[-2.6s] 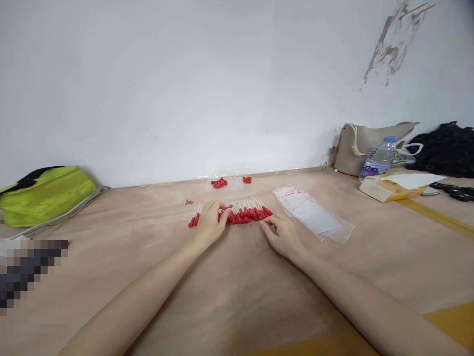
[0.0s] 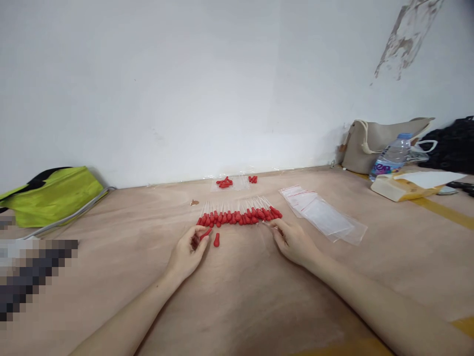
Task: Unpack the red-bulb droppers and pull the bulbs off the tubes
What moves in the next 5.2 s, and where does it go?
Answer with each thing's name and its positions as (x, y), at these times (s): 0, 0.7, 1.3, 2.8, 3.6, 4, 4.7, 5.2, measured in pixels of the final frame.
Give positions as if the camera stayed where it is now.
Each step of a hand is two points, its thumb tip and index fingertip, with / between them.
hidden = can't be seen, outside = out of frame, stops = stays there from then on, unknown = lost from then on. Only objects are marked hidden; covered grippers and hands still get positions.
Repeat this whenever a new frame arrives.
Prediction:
clear dropper tube: (267, 224) (256, 231) (242, 234) (243, 238) stops
red rubber bulb: hidden hidden hidden (237, 245) (241, 257) (222, 241) (208, 234) (208, 239)
clear dropper tube: hidden hidden hidden (253, 245) (252, 258) (252, 237) (248, 241) (246, 242)
left hand: (207, 236)/(207, 231) (208, 234)/(209, 236) (211, 236)/(211, 238) (235, 248)/(235, 244) (240, 259)/(241, 261) (219, 241)/(224, 237) (211, 234)/(206, 232) (207, 230)/(206, 231)
right hand: (277, 230)/(270, 229) (259, 238)/(262, 230) (240, 240)/(242, 238) (258, 247)/(250, 237) (255, 258)/(254, 258) (261, 241)/(255, 237) (255, 242)/(252, 239) (245, 258)/(245, 240)

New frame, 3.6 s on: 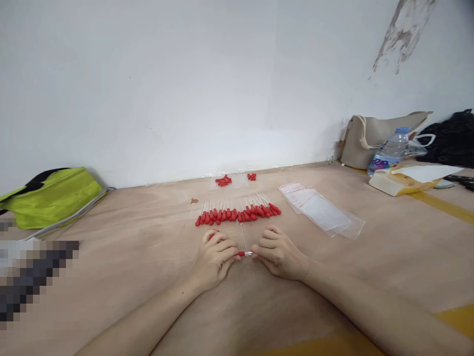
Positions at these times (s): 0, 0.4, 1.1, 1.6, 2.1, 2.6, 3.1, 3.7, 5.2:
red rubber bulb: (240, 254) (222, 239) (208, 232) (208, 237) stops
clear dropper tube: (251, 254) (251, 234) (247, 238) stops
red rubber bulb: hidden hidden hidden hidden hidden hidden (216, 207) (231, 243) (233, 259)
clear dropper tube: hidden hidden hidden hidden hidden hidden hidden (246, 242) (245, 259)
left hand: (239, 255)/(241, 257) (218, 239)/(224, 235) (210, 232)/(206, 230) (206, 228)/(205, 229) (208, 229)/(207, 231) (222, 222)/(222, 214) (215, 209)/(219, 205) (226, 246)/(230, 240) (232, 256)/(231, 267)
right hand: (254, 254)/(253, 255) (260, 237)/(254, 234) (254, 239)/(251, 236) (245, 254)/(245, 237) (239, 262)/(237, 244) (245, 250)/(244, 239) (254, 237)/(251, 234) (251, 248)/(245, 237) (253, 259)/(254, 260)

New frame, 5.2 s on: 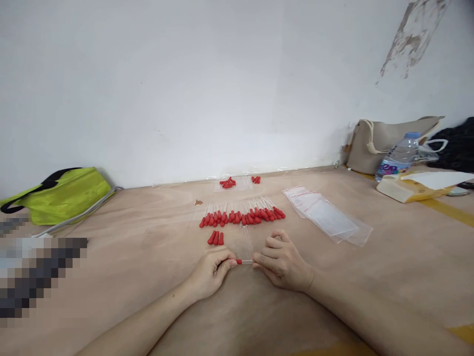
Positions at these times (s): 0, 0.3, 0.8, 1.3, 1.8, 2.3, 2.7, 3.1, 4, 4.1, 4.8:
red rubber bulb: (238, 261) (229, 248) (204, 230) (207, 237) stops
clear dropper tube: (250, 262) (257, 231) (255, 233) (252, 238) stops
red rubber bulb: hidden hidden hidden hidden hidden hidden (219, 212) (233, 232) (240, 255) stops
clear dropper tube: hidden hidden hidden hidden hidden hidden (228, 207) (250, 228) (253, 255) stops
left hand: (237, 258)/(235, 269) (228, 250)/(233, 251) (205, 231)/(202, 226) (207, 230)/(207, 232) (207, 230)/(208, 232) (222, 221)/(222, 214) (226, 213)/(222, 214) (228, 236)/(229, 232) (239, 255)/(240, 260) (239, 256)/(239, 261) (235, 257)/(235, 266)
right hand: (257, 262)/(258, 263) (268, 238)/(259, 230) (264, 235)/(262, 237) (249, 255)/(251, 241) (245, 268)/(239, 242) (260, 240)/(256, 235) (263, 238)/(260, 237) (260, 240)/(265, 210) (259, 254)/(257, 254) stops

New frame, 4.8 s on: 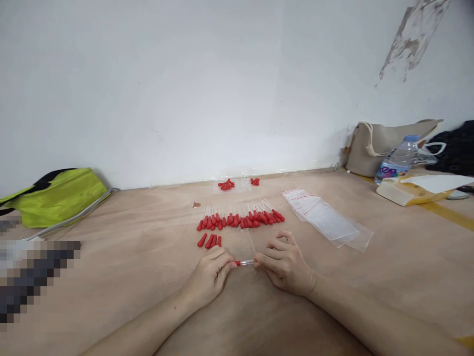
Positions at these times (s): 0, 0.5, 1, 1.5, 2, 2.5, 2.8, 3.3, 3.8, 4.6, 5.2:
red rubber bulb: (236, 263) (193, 229) (201, 236) stops
clear dropper tube: (249, 262) (260, 233) (253, 242) (253, 244) hidden hidden hidden hidden hidden hidden hidden
red rubber bulb: hidden hidden hidden hidden (205, 222) (201, 226) (230, 239) (234, 257) (237, 267) (198, 236) (198, 238)
clear dropper tube: hidden hidden hidden hidden hidden (216, 214) (248, 235) (248, 256) (250, 264) (258, 240) (256, 244)
left hand: (233, 262)/(233, 271) (195, 228)/(197, 224) (206, 233)/(205, 236) (204, 231)/(201, 231) (215, 226)/(214, 224) (201, 229)/(203, 219) (226, 244)/(228, 235) (235, 262)/(240, 254) (233, 269)/(236, 272) (202, 234)/(199, 233) (198, 228)/(196, 226)
right hand: (259, 260)/(257, 260) (267, 236)/(260, 235) (253, 250)/(255, 241) (257, 243)/(258, 235) (260, 242)/(260, 236) (267, 234)/(268, 219) (258, 248)/(255, 226) (256, 256)/(251, 254) (259, 264)/(258, 264) (266, 243)/(261, 240) (263, 240)/(260, 238)

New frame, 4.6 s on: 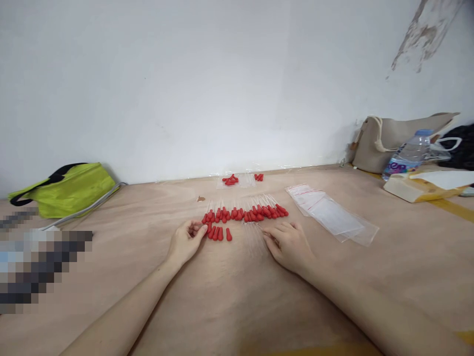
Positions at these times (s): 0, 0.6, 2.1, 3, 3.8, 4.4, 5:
red rubber bulb: hidden hidden (236, 245) (239, 253) (191, 222) (201, 227) (203, 229)
clear dropper tube: hidden hidden (251, 246) (251, 253) (267, 223) (262, 231) (260, 236)
left hand: (207, 226)/(203, 225) (202, 220)/(201, 219) (238, 258)/(242, 241) (237, 254)/(237, 258) (193, 224)/(195, 220) (204, 225)/(200, 226) (201, 221)/(200, 225)
right hand: (269, 236)/(264, 233) (266, 234)/(263, 231) (257, 248)/(253, 246) (260, 254)/(261, 257) (275, 228)/(267, 226) (267, 234)/(261, 230) (260, 238)/(260, 230)

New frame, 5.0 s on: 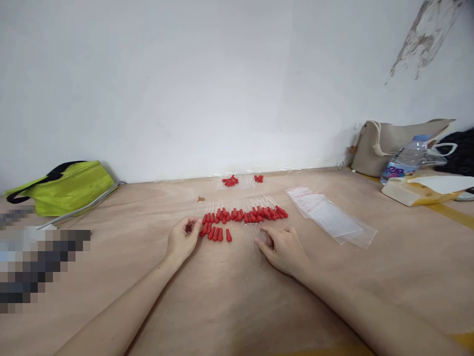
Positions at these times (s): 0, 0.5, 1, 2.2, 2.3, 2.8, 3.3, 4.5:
red rubber bulb: hidden (208, 214) (205, 220) (244, 255) (243, 256) (200, 219) (203, 230) hidden
clear dropper tube: hidden hidden hidden (254, 255) (254, 256) (263, 223) (261, 234) (263, 241)
left hand: (201, 222)/(200, 225) (219, 214)/(211, 216) (209, 221)/(207, 226) (240, 255)/(240, 258) (237, 255)/(240, 257) (205, 221)/(206, 214) (213, 226)/(210, 226) (224, 206)/(219, 214)
right hand: (260, 239)/(260, 231) (264, 236)/(263, 227) (269, 229)/(270, 214) (259, 256)/(260, 256) (261, 255)/(262, 255) (271, 229)/(263, 224) (263, 236)/(259, 233) (289, 225)/(287, 221)

